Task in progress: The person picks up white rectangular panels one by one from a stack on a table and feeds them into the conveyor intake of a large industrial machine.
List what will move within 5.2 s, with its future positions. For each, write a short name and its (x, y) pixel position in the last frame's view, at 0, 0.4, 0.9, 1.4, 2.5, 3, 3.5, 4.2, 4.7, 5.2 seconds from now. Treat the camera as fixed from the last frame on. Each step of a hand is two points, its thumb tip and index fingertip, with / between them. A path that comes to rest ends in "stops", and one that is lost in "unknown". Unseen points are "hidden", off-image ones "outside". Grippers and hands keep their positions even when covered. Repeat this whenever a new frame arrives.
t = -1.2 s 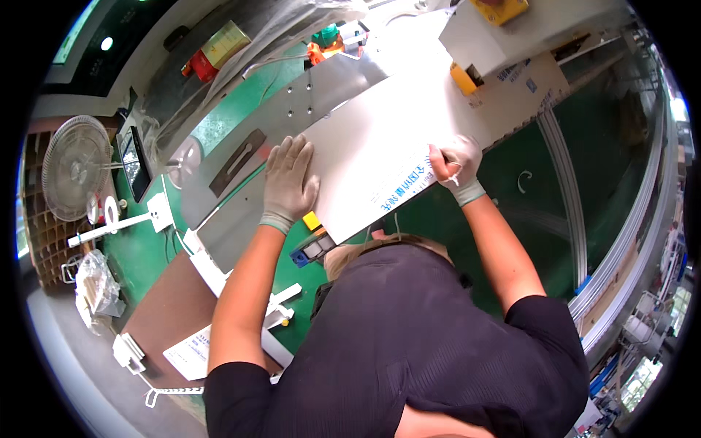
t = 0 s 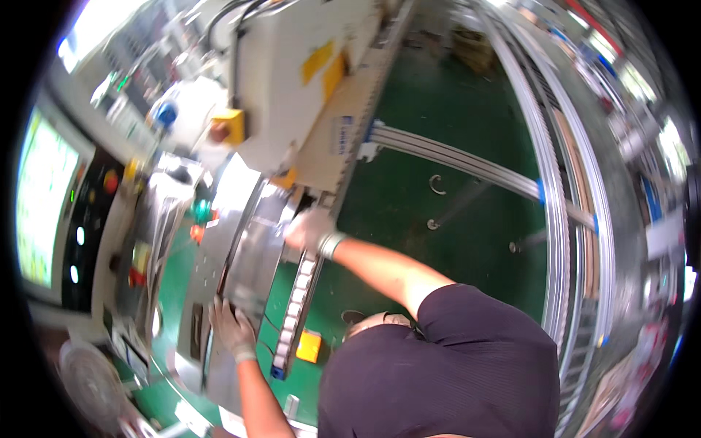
white panel with blue print: outside outside outside outside outside outside (246, 422) (227, 393) (228, 371) (218, 375)
left hand: (239, 312)/(224, 301) (277, 409)/(263, 399) outside outside outside outside outside outside (232, 435)/(217, 430) (232, 413)/(212, 404)
right hand: (295, 231)/(304, 234) (274, 318)/(285, 315) (270, 300)/(280, 291) (266, 295)/(281, 287) (298, 437)/(299, 432) (294, 363)/(302, 356) (329, 298)/(339, 300) (286, 327)/(277, 321) (287, 305)/(281, 302) (295, 279)/(287, 275)

